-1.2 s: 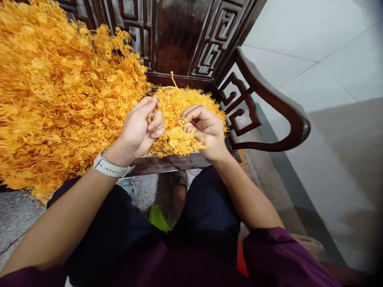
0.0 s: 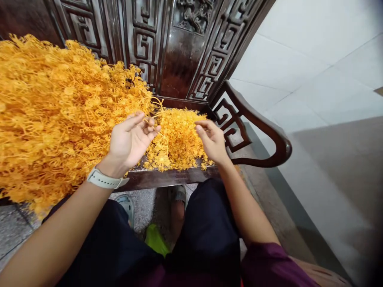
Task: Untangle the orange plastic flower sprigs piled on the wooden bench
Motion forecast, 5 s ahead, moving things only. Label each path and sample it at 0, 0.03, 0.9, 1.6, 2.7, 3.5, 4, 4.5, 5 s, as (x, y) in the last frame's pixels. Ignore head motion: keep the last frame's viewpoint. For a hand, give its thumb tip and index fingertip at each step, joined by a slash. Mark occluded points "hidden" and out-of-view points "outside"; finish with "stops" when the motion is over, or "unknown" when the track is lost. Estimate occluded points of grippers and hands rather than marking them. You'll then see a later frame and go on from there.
orange plastic flower sprig: (157, 113) (158, 113) (174, 114) (189, 129) (182, 132) (186, 153) (179, 161) (174, 111) (162, 113)
left hand: (145, 114)/(141, 117) (147, 115)/(143, 118) (183, 145)/(171, 112) (184, 158)/(188, 119) (190, 149)/(183, 119) (182, 165)/(195, 137) (169, 161)/(188, 141) (176, 147)/(177, 118) (183, 133)/(169, 98)
right hand: (197, 126)/(195, 124) (194, 128)/(190, 127) (188, 135)/(188, 136) (187, 150)/(188, 147) (185, 144)/(185, 141) (184, 165)/(184, 161) (182, 164)/(188, 164) (192, 136)/(191, 137) (187, 144)/(187, 135)

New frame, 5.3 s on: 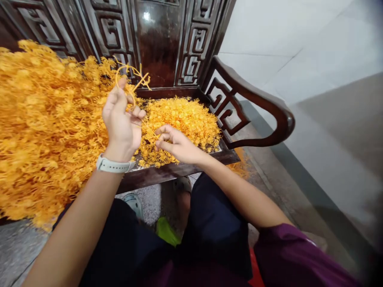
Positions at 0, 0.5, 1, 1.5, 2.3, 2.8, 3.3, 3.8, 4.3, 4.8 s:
orange plastic flower sprig: (132, 86) (83, 77) outside (80, 78) (152, 123) (154, 136) (155, 158) (169, 121) (208, 91) (373, 79)
left hand: (122, 85)/(122, 80) (57, 65)/(94, 83) outside (45, 77)/(72, 83) (153, 123)/(145, 118) (158, 136)/(157, 117) (163, 142)/(162, 144) (145, 125)/(156, 121) (151, 125)/(160, 128) (153, 129)/(160, 128)
right hand: (155, 141)/(156, 137) (123, 145)/(143, 159) (124, 192)/(144, 192) (156, 148)/(162, 139) (188, 103)/(187, 101) (182, 115)/(183, 97) (163, 143)/(164, 137) (189, 110)/(187, 121) (222, 97)/(207, 109) (372, 100)/(331, 89)

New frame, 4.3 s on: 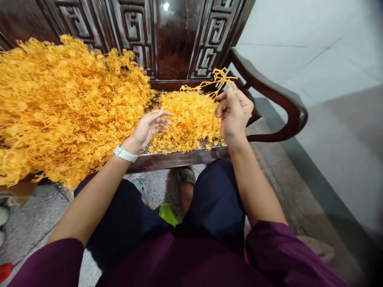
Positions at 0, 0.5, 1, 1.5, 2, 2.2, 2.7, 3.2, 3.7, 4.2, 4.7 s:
orange plastic flower sprig: (218, 81) outside hidden hidden hidden hidden hidden hidden hidden hidden hidden
orange plastic flower sprig: hidden hidden hidden hidden hidden hidden (87, 56) (80, 49) (74, 48) hidden hidden
left hand: (164, 111)/(171, 116) (165, 116)/(171, 115) (170, 121)/(174, 120) (153, 116)/(155, 117) (133, 112)/(133, 108) (115, 106)/(112, 96) (102, 75)/(102, 59) (92, 39)/(82, 38) (68, 27)/(64, 27) unknown
right hand: (230, 88)/(216, 99) outside/(347, 82) (351, 115)/(334, 125) unknown

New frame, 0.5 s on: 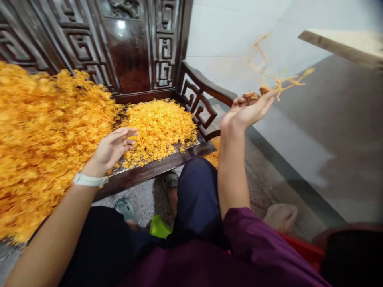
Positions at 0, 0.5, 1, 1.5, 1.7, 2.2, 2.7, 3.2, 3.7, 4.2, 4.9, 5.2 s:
orange plastic flower sprig: hidden hidden hidden hidden hidden (29, 84) (20, 77) (12, 77) hidden hidden (29, 68) (29, 68)
left hand: (128, 132)/(135, 131) (134, 136)/(139, 135) (118, 134)/(120, 134) (94, 134)/(95, 129) (73, 131)/(68, 122) (51, 102)/(49, 86) (32, 68)/(19, 67) outside unknown
right hand: (279, 92)/(256, 86) (269, 108)/(262, 117) unknown

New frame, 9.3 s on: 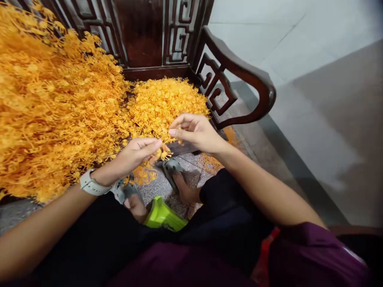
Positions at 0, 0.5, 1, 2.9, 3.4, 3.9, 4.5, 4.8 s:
orange plastic flower sprig: (153, 159) (169, 151) (164, 145) (146, 146) (154, 158) (155, 155) (147, 149) (153, 150)
left hand: (165, 144)/(167, 155) (172, 151)/(168, 156) (168, 144)/(161, 152) (149, 142)/(141, 153) (154, 165)/(149, 172) (157, 159)/(153, 165) (152, 153)/(146, 159) (153, 159)/(148, 164)
right hand: (168, 137)/(171, 131) (184, 138)/(187, 136) (182, 120)/(186, 120) (151, 127)/(160, 126) (163, 119)/(168, 115) (163, 102)/(167, 101) (157, 149)/(146, 137) (161, 149)/(164, 142)

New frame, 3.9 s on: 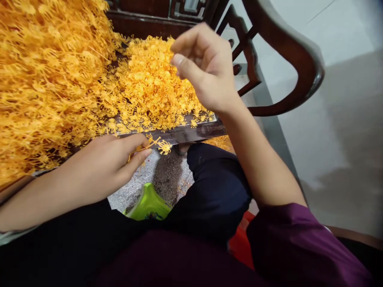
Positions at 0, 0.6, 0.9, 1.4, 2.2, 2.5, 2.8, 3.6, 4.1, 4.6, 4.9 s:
orange plastic flower sprig: (150, 147) (137, 138) (146, 140) (167, 145) (178, 109) (170, 129) (159, 154) (155, 137) (156, 142) (163, 148) (167, 152)
left hand: (151, 153)/(146, 158) (145, 144)/(136, 151) (146, 152)/(139, 158) (134, 158)/(142, 170) (141, 139)/(160, 130) (147, 158)/(156, 157) (137, 172)/(158, 172) (137, 153)/(154, 147) (156, 150)/(154, 152) unknown
right hand: (170, 59)/(175, 62) (152, 139)/(137, 120) (158, 140)/(163, 130) (183, 138)/(184, 141) (195, 96)/(190, 100) (201, 65)/(200, 75) (228, 48)/(226, 58) (163, 114)/(168, 111) (167, 127)/(171, 127) (189, 45)/(188, 66) (209, 36)/(201, 46)

